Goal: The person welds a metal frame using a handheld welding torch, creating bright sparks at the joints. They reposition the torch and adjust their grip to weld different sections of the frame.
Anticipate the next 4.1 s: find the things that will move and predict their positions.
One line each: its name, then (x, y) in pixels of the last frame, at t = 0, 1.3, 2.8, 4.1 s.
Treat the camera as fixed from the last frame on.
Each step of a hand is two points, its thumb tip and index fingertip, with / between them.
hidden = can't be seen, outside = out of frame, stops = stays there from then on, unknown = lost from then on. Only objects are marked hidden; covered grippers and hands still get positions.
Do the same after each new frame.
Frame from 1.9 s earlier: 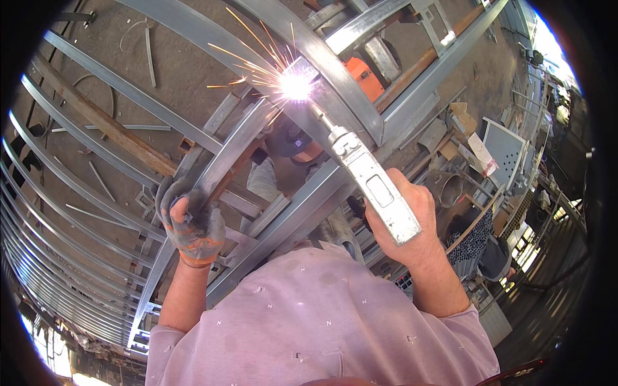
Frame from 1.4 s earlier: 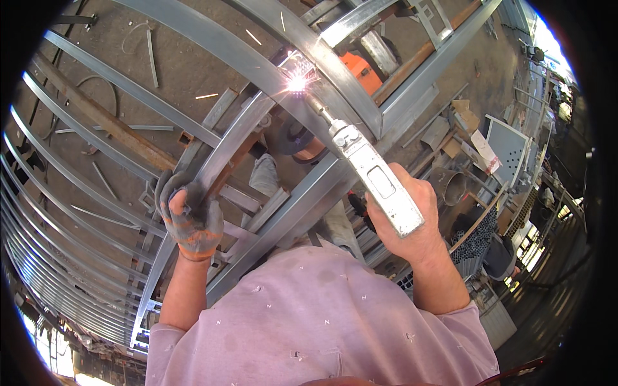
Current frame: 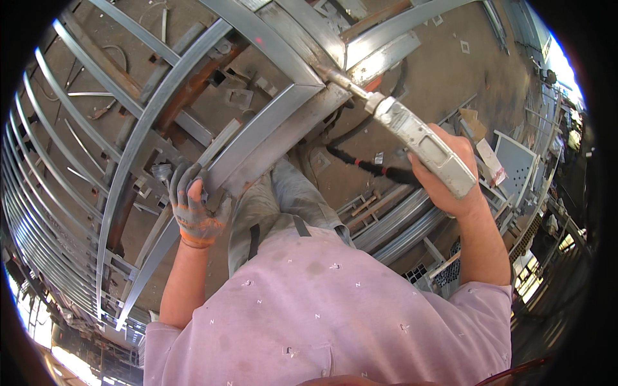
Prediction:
silver welding torch with red and black hose: (421, 143) hidden (238, 72) (226, 84)
left hand: (223, 193)/(204, 172) (463, 313)/(508, 246) (473, 375)/(507, 359) (451, 371)/(470, 359)

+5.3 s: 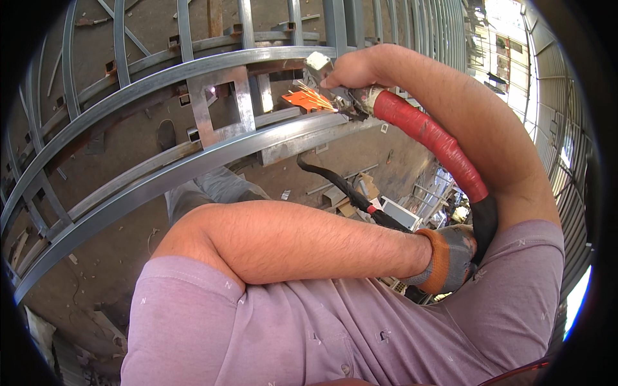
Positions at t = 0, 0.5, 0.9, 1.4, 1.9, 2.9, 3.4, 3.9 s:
silver welding torch with red and black hose: (355, 98) (359, 103) (421, 84) (377, 124) (309, 101) (287, 108) stops
left hand: (444, 279)/(440, 273) (439, 284)/(436, 280) (408, 277)/(410, 262) (360, 216)/(350, 217) (318, 205)/(319, 209) (290, 210)/(300, 215) stops
right hand: (320, 87)/(327, 94) (328, 96)/(336, 102) (416, 65)/(406, 77) (378, 141)/(374, 141) (329, 124)/(336, 110) (317, 121)/(333, 105) stops

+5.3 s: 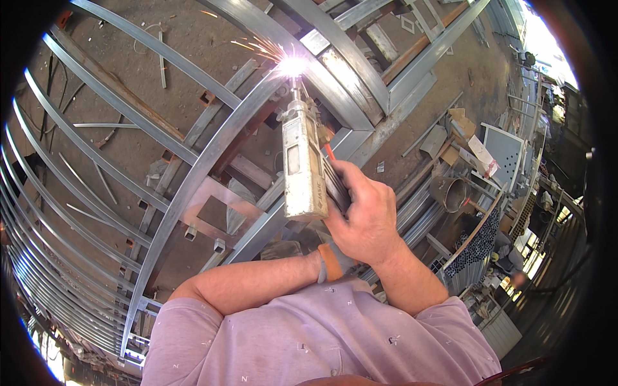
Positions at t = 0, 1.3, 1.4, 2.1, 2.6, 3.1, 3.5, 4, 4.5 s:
silver welding torch with red and black hose: (303, 162) (303, 161) (304, 162) (307, 160) (308, 161) (310, 160) (313, 159) (318, 156) (340, 144)
left hand: (355, 258)/(362, 258) (359, 261)/(366, 257) (359, 261)/(366, 258) (366, 263)/(375, 253) (367, 258)/(377, 254) (366, 259)/(376, 254) (363, 260)/(371, 255) (381, 255)/(387, 258) (393, 272)/(396, 271)
right hand: (319, 200)/(331, 166) (320, 195)/(324, 156) (320, 194)/(325, 157) (326, 190)/(330, 156) (329, 191)/(333, 156) (331, 193)/(336, 158) (334, 194)/(338, 161) (336, 196)/(339, 162) (345, 186)/(346, 158)

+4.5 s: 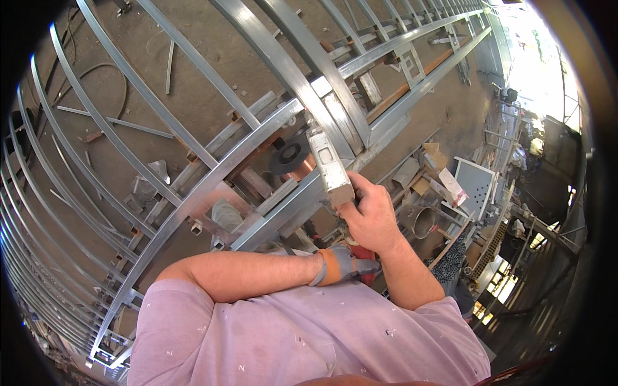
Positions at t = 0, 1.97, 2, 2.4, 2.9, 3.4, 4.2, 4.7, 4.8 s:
silver welding torch with red and black hose: (330, 168) (327, 56) (326, 57) (314, 59) (312, 60) (305, 58) (308, 59) stops
left hand: (366, 273)/(368, 274) (490, 278)/(515, 176) (491, 277)/(515, 173) (499, 266)/(518, 155) (497, 273)/(520, 168) (490, 270)/(525, 152) (487, 271)/(523, 161) (495, 281)/(525, 182) (493, 284)/(519, 201)
right hand: (335, 197)/(336, 178) (301, 49)/(341, 61) (300, 49)/(340, 61) (289, 55)/(324, 66) (282, 56)/(322, 68) (281, 56)/(322, 64) (285, 58)/(324, 59) stops

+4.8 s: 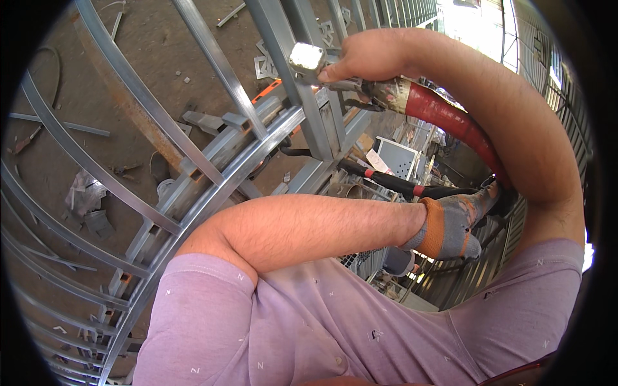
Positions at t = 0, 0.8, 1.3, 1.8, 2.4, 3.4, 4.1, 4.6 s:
silver welding torch with red and black hose: (346, 85) (350, 86) (355, 88) (382, 102) (469, 185) (453, 194) (450, 152) (435, 110)
left hand: (473, 253)/(478, 206) (471, 263)/(480, 239) (464, 266)/(478, 243) (462, 273)/(478, 236) (379, 279)/(389, 258) (370, 279)/(372, 267) (388, 284)/(382, 270) (452, 227)/(433, 226)
right hand: (317, 77)/(347, 79) (320, 76)/(352, 82) (324, 77)/(357, 82) (356, 87)/(384, 87) (479, 179)/(459, 170) (459, 179)/(447, 175) (421, 88)/(407, 102) (375, 52)/(368, 68)

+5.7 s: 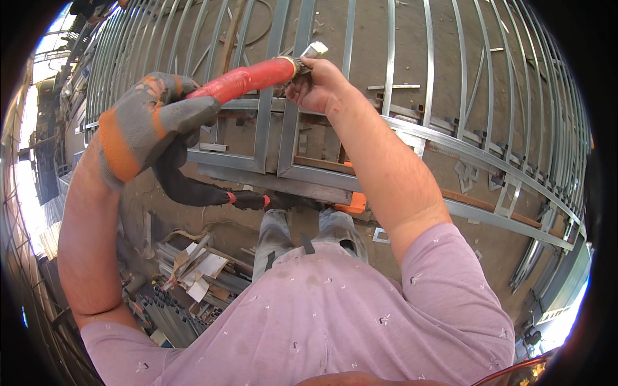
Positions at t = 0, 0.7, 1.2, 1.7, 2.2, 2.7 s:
silver welding torch with red and black hose: (302, 66) (303, 61) (306, 59) (308, 59) (309, 57) (308, 53)
left hand: (214, 105)/(203, 116) (226, 76)/(210, 93) (227, 72)/(208, 89) (229, 69)/(214, 83) (219, 60)/(206, 71) (217, 52)/(199, 62)

